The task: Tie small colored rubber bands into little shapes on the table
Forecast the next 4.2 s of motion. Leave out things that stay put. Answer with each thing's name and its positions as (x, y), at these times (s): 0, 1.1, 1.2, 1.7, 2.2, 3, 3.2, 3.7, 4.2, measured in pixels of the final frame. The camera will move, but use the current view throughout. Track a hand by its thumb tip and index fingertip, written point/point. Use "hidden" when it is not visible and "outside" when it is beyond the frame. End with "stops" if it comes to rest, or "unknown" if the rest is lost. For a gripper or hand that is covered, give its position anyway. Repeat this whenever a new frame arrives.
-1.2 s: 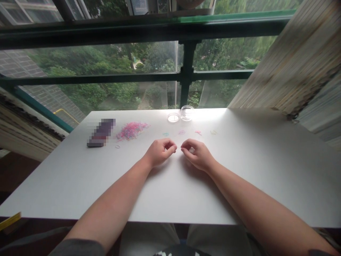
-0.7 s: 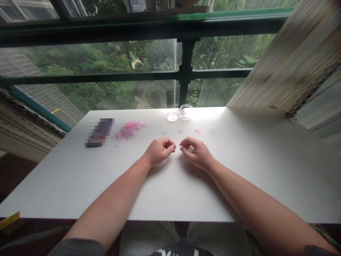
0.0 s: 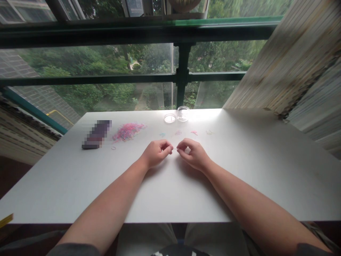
small yellow rubber band: (175, 149) (199, 131) (204, 130) (211, 132) stops
right hand: (180, 151)/(179, 151) (202, 132)/(201, 133) (207, 131)/(205, 132) (212, 132)/(210, 133) (214, 132)/(212, 133) (211, 131)/(210, 132) (212, 131)/(210, 132) (211, 131)/(210, 132) (215, 128)/(214, 129)

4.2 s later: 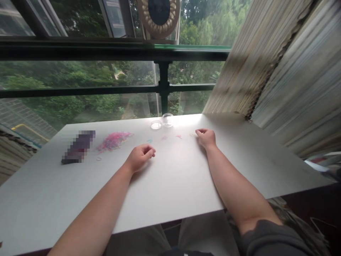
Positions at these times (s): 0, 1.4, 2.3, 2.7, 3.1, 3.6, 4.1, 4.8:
small purple rubber band: (99, 159) (98, 159) (162, 141) (163, 148) (164, 149) stops
left hand: (155, 151)/(155, 154) (98, 160)/(99, 160) (163, 141)/(162, 140) (163, 150)/(163, 149) (164, 151)/(163, 151) (164, 153)/(165, 153) (166, 155)/(166, 155) (165, 152)/(166, 154)
right hand: (197, 131)/(196, 132) (167, 160)/(175, 162) (168, 156)/(168, 157) (166, 155)/(165, 152) (168, 152)/(167, 153) (168, 152)/(169, 155) (168, 152)/(170, 155) (168, 154)/(168, 152)

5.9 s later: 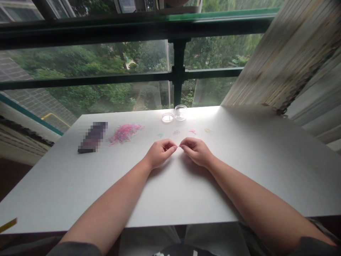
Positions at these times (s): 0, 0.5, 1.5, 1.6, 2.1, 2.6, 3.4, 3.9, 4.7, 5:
small purple rubber band: (178, 146) (178, 147) (178, 148) (178, 147) (178, 133) (177, 132) stops
left hand: (177, 148)/(177, 150) (177, 149)/(176, 150) (176, 146)/(176, 149) (175, 146)/(176, 148) (158, 137)/(158, 134) (162, 135)/(160, 133) (160, 135)/(159, 135) (122, 133)/(121, 128) (132, 130)/(132, 130) (122, 124)/(125, 124)
right hand: (183, 147)/(181, 149) (182, 147)/(181, 149) (182, 149)/(182, 151) (182, 148)/(182, 150) (183, 133)/(181, 134) (178, 132)/(179, 132) (177, 134)/(176, 127) (179, 162)/(179, 163) (175, 159)/(178, 162) (175, 159)/(178, 162)

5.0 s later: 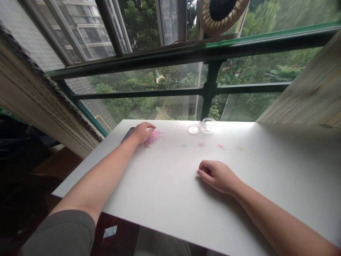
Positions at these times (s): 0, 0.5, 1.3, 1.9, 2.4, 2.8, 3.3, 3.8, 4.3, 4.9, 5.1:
small pink rubber band: hidden hidden hidden hidden (149, 135) (171, 139) (203, 156) (203, 161) stops
left hand: (153, 130)/(156, 130) (150, 146)/(150, 144) (153, 142)/(154, 143) (150, 137)/(152, 137) (150, 135)/(151, 136) (171, 139)/(171, 138) (202, 157)/(200, 155) (203, 161)/(202, 159) (200, 160)/(200, 157) (203, 163)/(203, 164) (202, 163)/(202, 163)
right hand: (200, 171)/(203, 175) (201, 173)/(203, 176) (201, 174)/(202, 177) (202, 175)/(202, 177) (201, 175)/(201, 177) (201, 173)/(199, 170) (206, 160)/(205, 160) (205, 163)/(206, 165) stops

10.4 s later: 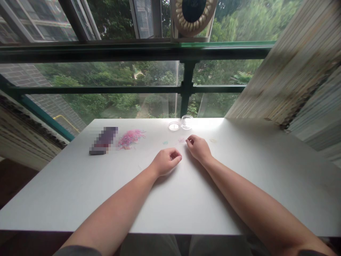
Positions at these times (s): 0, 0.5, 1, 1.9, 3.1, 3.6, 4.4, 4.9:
left hand: (181, 158)/(181, 160) (182, 159)/(181, 161) (181, 159)/(180, 160) (181, 160)/(179, 161) (139, 167)/(141, 166) stops
right hand: (188, 141)/(187, 143) (189, 144)/(187, 146) (188, 146)/(186, 142) (183, 139)/(183, 140) (185, 144)/(180, 141) (185, 144)/(181, 137) (185, 144)/(183, 133) (180, 142)/(179, 138)

